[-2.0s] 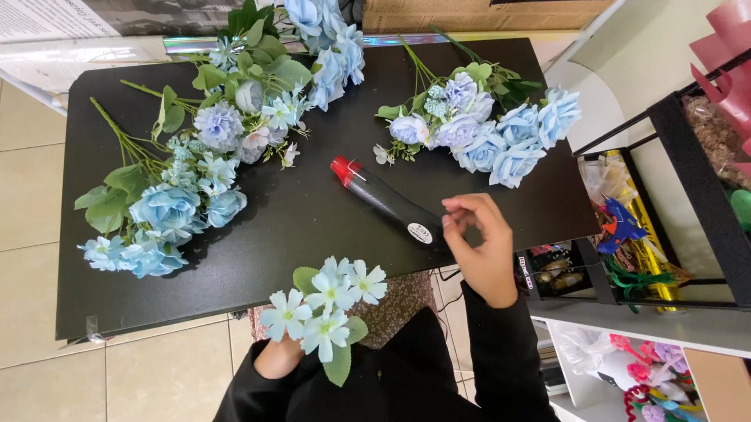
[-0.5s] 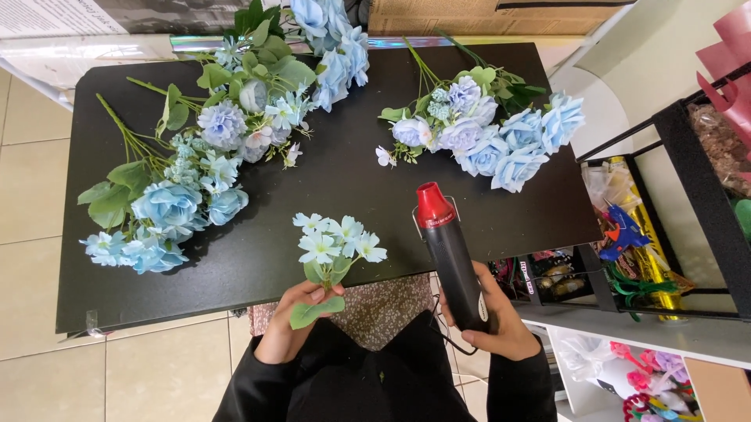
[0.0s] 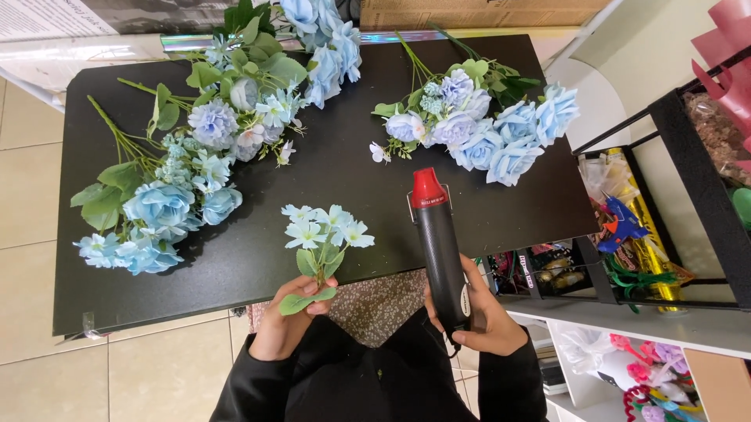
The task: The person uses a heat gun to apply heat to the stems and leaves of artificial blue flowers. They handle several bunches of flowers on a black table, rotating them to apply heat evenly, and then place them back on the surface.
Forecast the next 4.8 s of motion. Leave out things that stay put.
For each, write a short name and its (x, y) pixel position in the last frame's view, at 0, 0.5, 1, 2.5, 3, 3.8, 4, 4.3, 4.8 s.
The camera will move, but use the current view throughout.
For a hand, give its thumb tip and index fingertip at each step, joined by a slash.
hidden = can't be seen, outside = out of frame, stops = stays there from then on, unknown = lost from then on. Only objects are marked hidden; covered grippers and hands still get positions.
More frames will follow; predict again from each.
small light blue flower sprig: (320, 250) (328, 252) (320, 251) (300, 233) (288, 220) (310, 218) (312, 209) (303, 193) (302, 186)
black heat gun with red nozzle: (441, 252) (445, 250) (447, 268) (434, 294) (436, 289) (436, 284) stops
left hand: (312, 285)/(334, 289) (315, 293)/(307, 303) (312, 282)/(322, 270) (313, 276)/(319, 263) (307, 238)/(313, 249) (314, 229)/(303, 236) (322, 232)/(282, 213) (314, 220)/(298, 195) (299, 192)/(300, 195)
right hand: (448, 333)/(442, 252) (454, 331)/(448, 254) (467, 352)/(455, 270) (464, 364)/(437, 294) (465, 360)/(440, 283) stops

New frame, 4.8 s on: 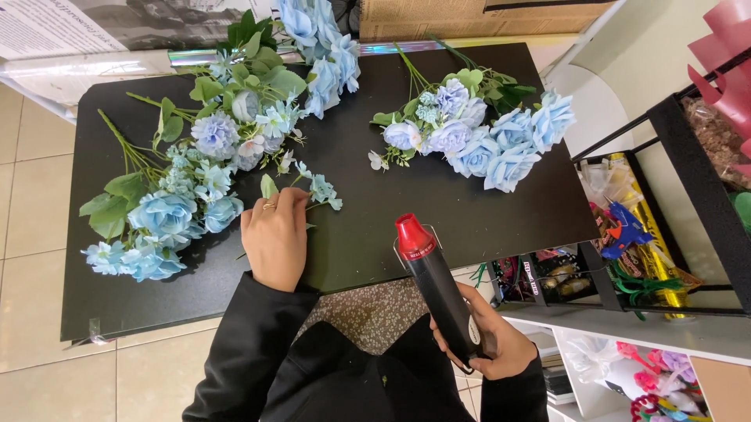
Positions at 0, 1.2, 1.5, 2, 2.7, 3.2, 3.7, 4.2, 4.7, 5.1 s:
small light blue flower sprig: (304, 192) (325, 216) (333, 219) (330, 211) (332, 208) (331, 204) (333, 208) (340, 221) (331, 260) (350, 236)
black heat gun with red nozzle: (437, 287) (423, 282) (422, 276) (401, 292) (388, 284) (386, 278) (385, 270) (414, 262) (472, 297) (401, 316)
left hand: (301, 199)/(301, 201) (319, 222)/(315, 220) (326, 222)/(321, 224) (327, 215)/(321, 215) (329, 217)/(327, 212) (331, 217)/(328, 213) (333, 220)/(331, 218) (322, 226)/(329, 222) (304, 272)/(336, 267) (339, 235)/(349, 235)
right hand: (466, 362)/(443, 285) (440, 358)/(430, 279) (435, 355)/(428, 276) (422, 367)/(410, 288) (403, 355)/(396, 280) (401, 350)/(393, 278) (400, 342)/(394, 272) (417, 331)/(419, 268) (445, 340)/(451, 325) (403, 352)/(405, 311)

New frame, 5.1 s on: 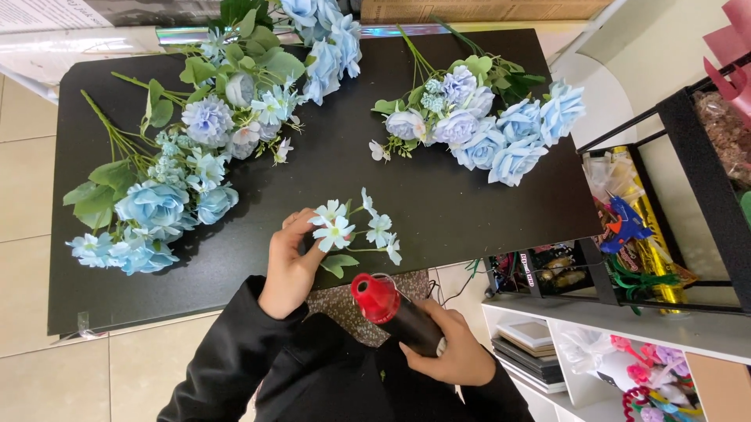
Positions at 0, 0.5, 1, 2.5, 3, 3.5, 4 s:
small light blue flower sprig: (347, 233) (349, 232) (351, 232) (366, 255) (352, 241) (355, 241) (359, 246)
black heat gun with red nozzle: (398, 314) (387, 291) (391, 288) (450, 283) (406, 312) (397, 294) (398, 295)
left hand: (336, 231)/(346, 232) (343, 237)/(352, 232) (342, 235)/(350, 237) (350, 258)/(339, 277) (328, 243)/(345, 239) (345, 249)/(352, 243) (351, 252)/(348, 256)
right hand: (399, 351)/(402, 309) (389, 328)/(395, 292) (390, 325)/(397, 289) (388, 288)/(398, 280) (400, 341)/(408, 313) (396, 326)/(404, 297) (398, 321)/(407, 291)

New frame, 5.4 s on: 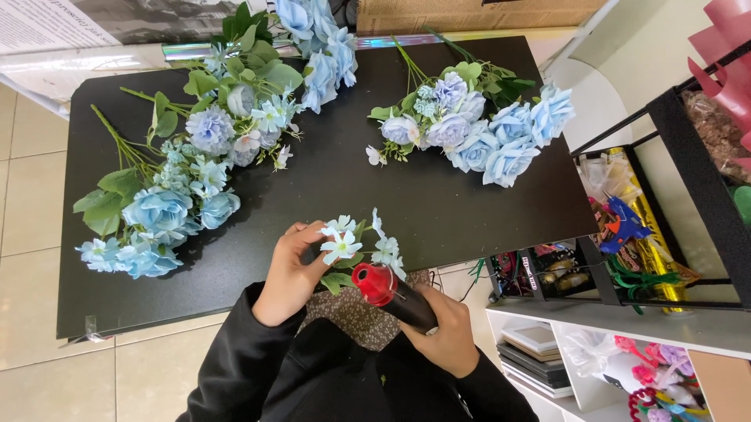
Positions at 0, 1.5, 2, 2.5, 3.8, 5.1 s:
small light blue flower sprig: (353, 245) (363, 254) (364, 251) (344, 242) (356, 327) (345, 236)
black heat gun with red nozzle: (397, 298) (444, 236) (447, 260) (466, 227) (447, 200) (440, 206)
left hand: (342, 248)/(351, 248) (322, 266)/(346, 262) (355, 251)/(351, 261) (330, 240)/(329, 253) (340, 316)/(332, 315) (329, 234)/(334, 238)
right hand: (399, 320)/(411, 289) (388, 280)/(404, 261) (391, 277)/(413, 261) (446, 289)/(457, 227) (470, 244)/(470, 198) (361, 299)/(353, 275)

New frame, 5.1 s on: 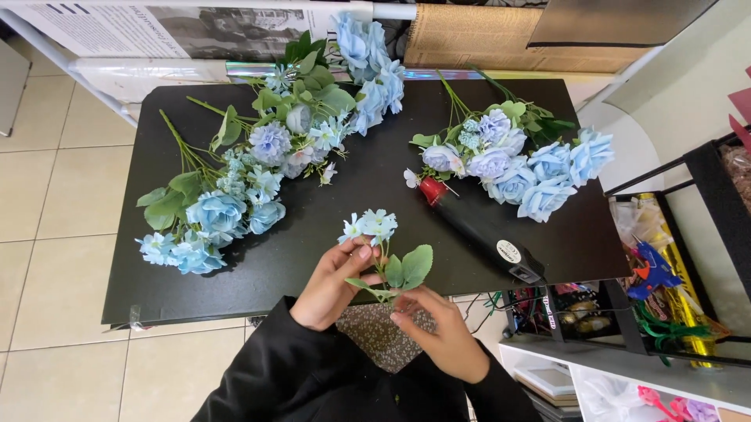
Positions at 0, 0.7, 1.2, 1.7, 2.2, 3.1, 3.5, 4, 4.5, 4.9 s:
small light blue flower sprig: (384, 254) (379, 267) (381, 265) (381, 266) (409, 250) (383, 264) (384, 261) (399, 268) (388, 253) (378, 249)
left hand: (369, 251)/(373, 255) (370, 276)/(373, 265) (376, 283)/(377, 273) (377, 282)/(364, 290) (368, 280)/(359, 261) (403, 313)/(402, 308) (397, 311)/(394, 311) (397, 306)/(396, 307) (395, 297)/(398, 295) (391, 278)/(395, 275)
right hand: (394, 317)/(387, 292) (399, 318)/(404, 348) (404, 316)/(410, 343) (403, 318)/(415, 346) (423, 310)/(401, 310) (403, 322)/(387, 310) (397, 324)/(392, 339) (399, 322)/(390, 323) (400, 319)/(391, 308) (398, 308)/(390, 298)

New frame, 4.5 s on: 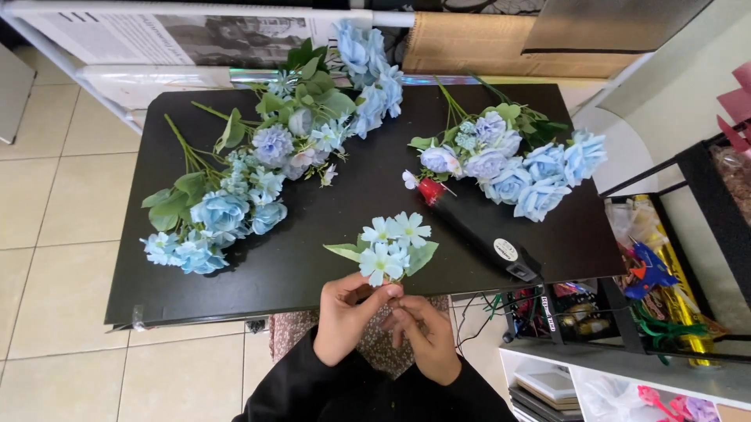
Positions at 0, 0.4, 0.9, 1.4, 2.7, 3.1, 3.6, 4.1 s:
small light blue flower sprig: (387, 250) (377, 246) (372, 259) (394, 238) (399, 251) (422, 260) (668, 196) (573, 90)
left hand: (394, 291)/(397, 290) (389, 274)/(394, 271) (390, 283)/(388, 255) (406, 276)/(408, 276) (409, 280)/(407, 269) (429, 288)/(425, 269) (442, 284)/(454, 288) (382, 279)/(397, 274)
right hand: (398, 315)/(390, 305) (397, 304)/(389, 294) (402, 309)/(392, 304) (400, 294)/(402, 288) (411, 294)/(414, 291) (432, 302)/(433, 297) (606, 234)/(616, 228) (570, 66)/(569, 65)

